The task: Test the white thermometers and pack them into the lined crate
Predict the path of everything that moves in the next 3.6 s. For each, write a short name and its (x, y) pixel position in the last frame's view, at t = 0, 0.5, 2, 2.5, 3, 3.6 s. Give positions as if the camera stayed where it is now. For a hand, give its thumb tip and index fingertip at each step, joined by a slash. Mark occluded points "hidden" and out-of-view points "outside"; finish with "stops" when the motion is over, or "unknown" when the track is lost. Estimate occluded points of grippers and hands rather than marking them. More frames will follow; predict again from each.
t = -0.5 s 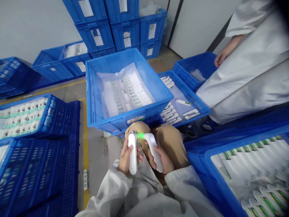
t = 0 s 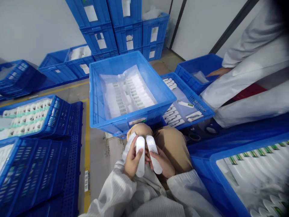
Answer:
white thermometer: (140, 156) (144, 154) (146, 148) (139, 144) (144, 145) (150, 147)
white thermometer: (154, 154) (158, 151) (160, 153) (152, 150) (155, 147) (155, 142)
left hand: (143, 148)/(137, 136) (137, 143)/(149, 145) (140, 140)/(148, 137) (146, 140)/(141, 132) unknown
right hand: (149, 151)/(147, 146) (161, 146)/(154, 148) (162, 145)/(152, 150) (156, 155)/(153, 158) (157, 156)/(158, 145) (152, 154)/(149, 147)

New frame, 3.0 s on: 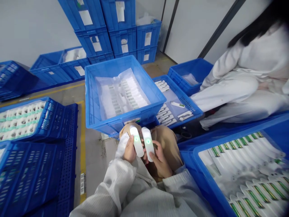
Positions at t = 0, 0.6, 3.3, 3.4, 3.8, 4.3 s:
white thermometer: (138, 143) (143, 144) hidden (143, 147) (143, 148) hidden
white thermometer: (148, 144) (148, 139) (154, 150) (153, 149) (152, 150) (149, 150)
right hand: (150, 152)/(151, 142) (146, 151)/(143, 145) (151, 144)/(149, 142) (151, 144)/(149, 142) (150, 145)/(148, 143) (147, 146)/(144, 142)

